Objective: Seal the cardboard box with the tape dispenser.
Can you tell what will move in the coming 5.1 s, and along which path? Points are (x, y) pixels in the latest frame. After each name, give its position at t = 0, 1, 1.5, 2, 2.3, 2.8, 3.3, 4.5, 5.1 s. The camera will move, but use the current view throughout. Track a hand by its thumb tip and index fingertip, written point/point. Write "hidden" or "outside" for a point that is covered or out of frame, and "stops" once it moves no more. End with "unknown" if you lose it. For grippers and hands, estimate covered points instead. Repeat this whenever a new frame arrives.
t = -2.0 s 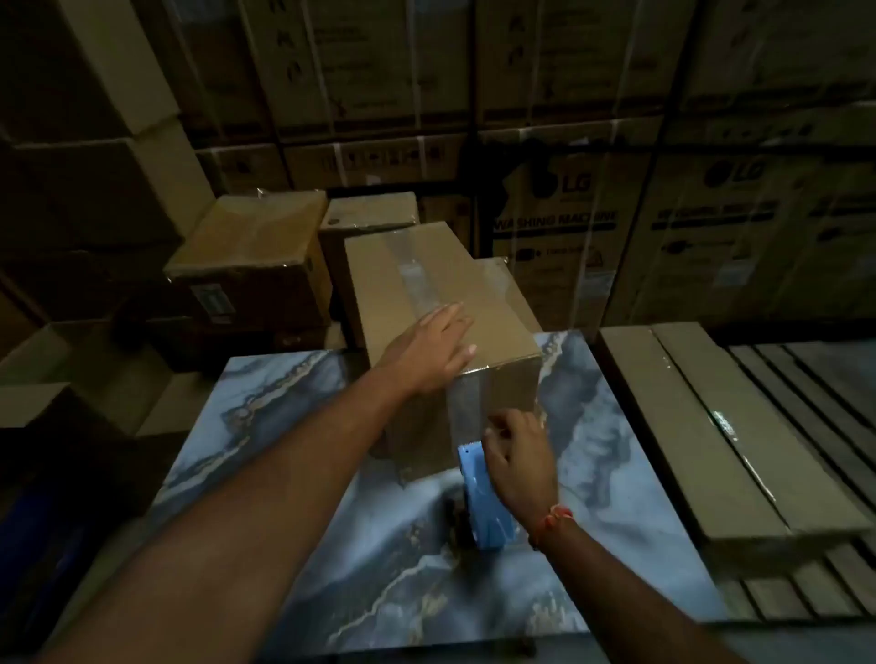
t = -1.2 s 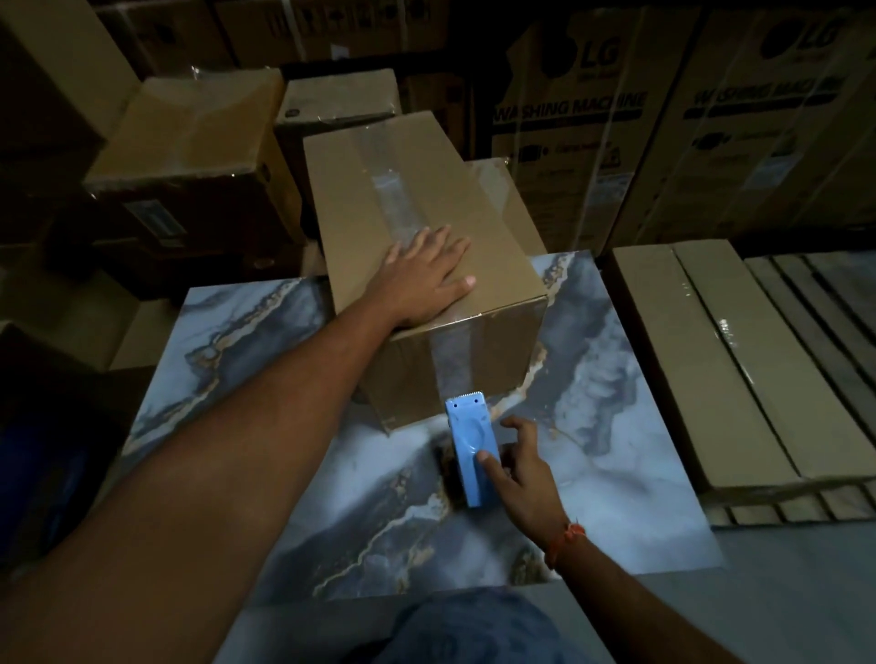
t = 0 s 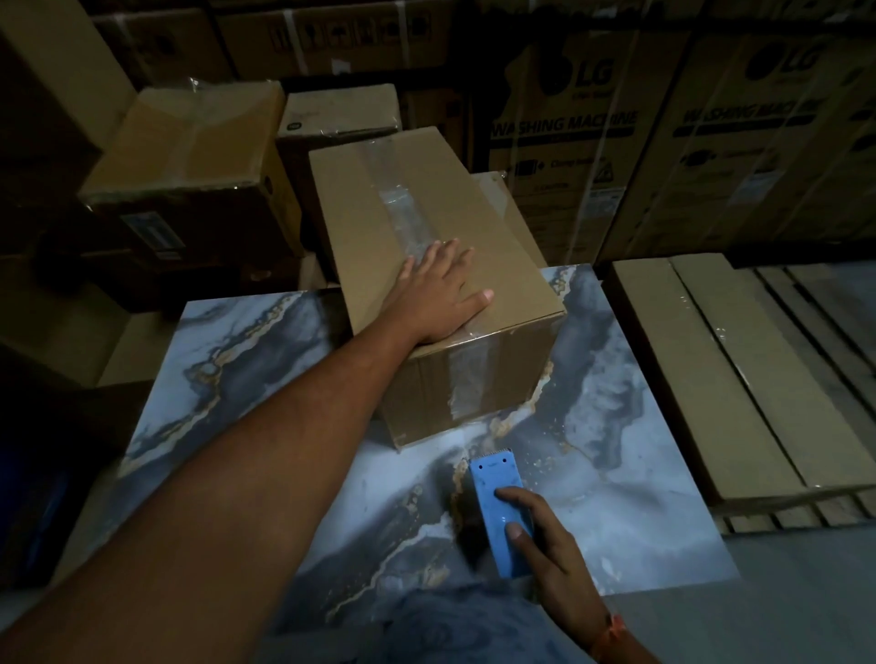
blue tape dispenser with tape roll: (500, 516) (483, 476) (481, 467) (487, 490) (552, 457) (558, 477) stops
left hand: (487, 288)/(469, 245) (487, 289)/(468, 245) (489, 290)/(470, 246) (487, 289)/(468, 247) (487, 288)/(468, 243) (485, 288)/(469, 245) (485, 292)/(471, 246) (416, 240)/(398, 206) (397, 273)/(359, 251)
right hand: (510, 524)/(500, 499) (493, 474)/(482, 447) (487, 460)/(473, 434) (496, 483)/(485, 465) (537, 479)/(531, 446) (451, 411)/(437, 412) (465, 390)/(445, 392) (479, 261)/(502, 229) (488, 270)/(498, 233)

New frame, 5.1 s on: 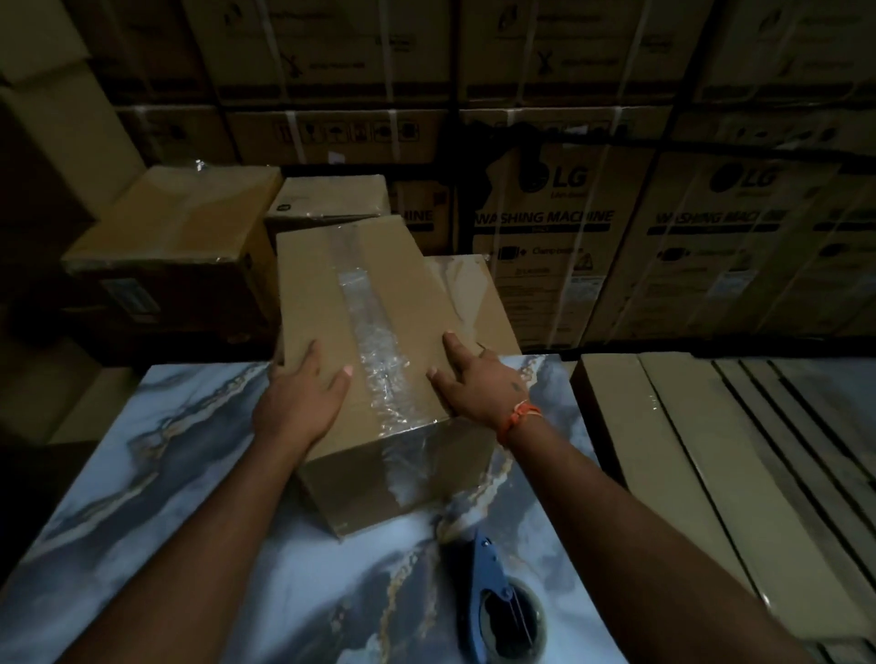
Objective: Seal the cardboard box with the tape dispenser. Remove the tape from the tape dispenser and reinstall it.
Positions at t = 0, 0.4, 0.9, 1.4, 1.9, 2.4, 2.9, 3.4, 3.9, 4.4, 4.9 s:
brown cardboard box sealed with clear tape: (383, 367) (364, 370) (358, 367) stops
blue tape dispenser with tape roll: (498, 608) (498, 608) (498, 608) (490, 591) (492, 593) (461, 579) (476, 599) (531, 582) (547, 569) (526, 559) (506, 569)
left hand: (343, 364)/(312, 338) (320, 380)/(293, 351) (314, 372)/(286, 346) (301, 484)/(260, 448) (465, 626)/(455, 591) (462, 601)/(447, 558) (458, 604)/(473, 599) (537, 596)/(556, 587) (568, 602)/(603, 591) (545, 602)/(574, 594) (521, 619)/(555, 609)
right hand: (432, 370)/(449, 331) (416, 388)/(429, 345) (408, 381)/(422, 342) (475, 564)/(483, 537) (465, 645)/(486, 611) (442, 657)/(459, 600) (504, 554)/(497, 531) (557, 553)/(544, 573) (601, 532)/(579, 543) (592, 533)/(556, 522) (574, 550)/(552, 561)

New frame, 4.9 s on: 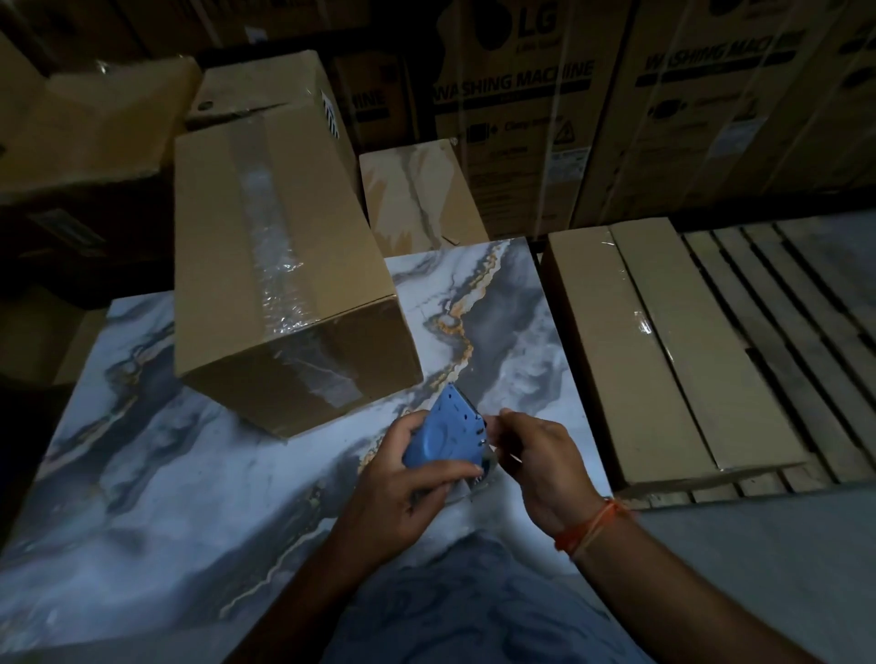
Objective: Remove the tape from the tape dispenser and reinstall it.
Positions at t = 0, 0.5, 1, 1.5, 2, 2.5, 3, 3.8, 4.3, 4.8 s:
blue tape dispenser with tape roll: (449, 440) (439, 446) (435, 470) (449, 480) (442, 489) (438, 493) (441, 486) stops
left hand: (449, 475)/(477, 464) (438, 485)/(468, 475) (432, 513)/(453, 505) (447, 524)/(465, 499) (447, 465)/(446, 449) (448, 463)/(454, 460) (450, 457)/(458, 441) (447, 474)/(437, 461) (440, 470)/(450, 467) (441, 475)/(455, 469)
right hand: (503, 414)/(478, 425) (475, 426)/(469, 441) (544, 402)/(536, 406) (552, 377)/(543, 382) (456, 471)/(445, 470) (461, 481)/(453, 453) (470, 467)/(489, 450) (461, 483)/(485, 478) (460, 489)/(483, 458) (457, 489)/(453, 491)

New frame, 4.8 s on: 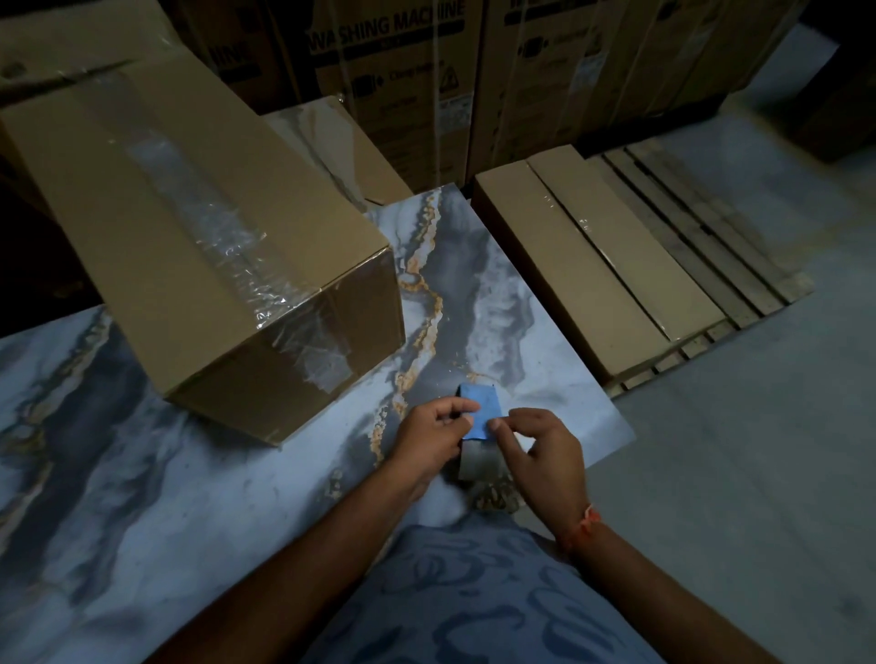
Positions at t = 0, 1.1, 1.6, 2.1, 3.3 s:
blue tape dispenser with tape roll: (479, 424) (477, 423) (475, 425) (469, 392) (471, 395)
left hand: (467, 419)/(477, 409) (470, 428)/(475, 409) (469, 432)/(472, 410) (459, 408)/(464, 383) (477, 448)/(476, 427)
right hand: (496, 421)/(489, 427) (493, 433)/(488, 421) (490, 435)/(485, 422) (491, 409)/(488, 387) (534, 420)/(521, 397)

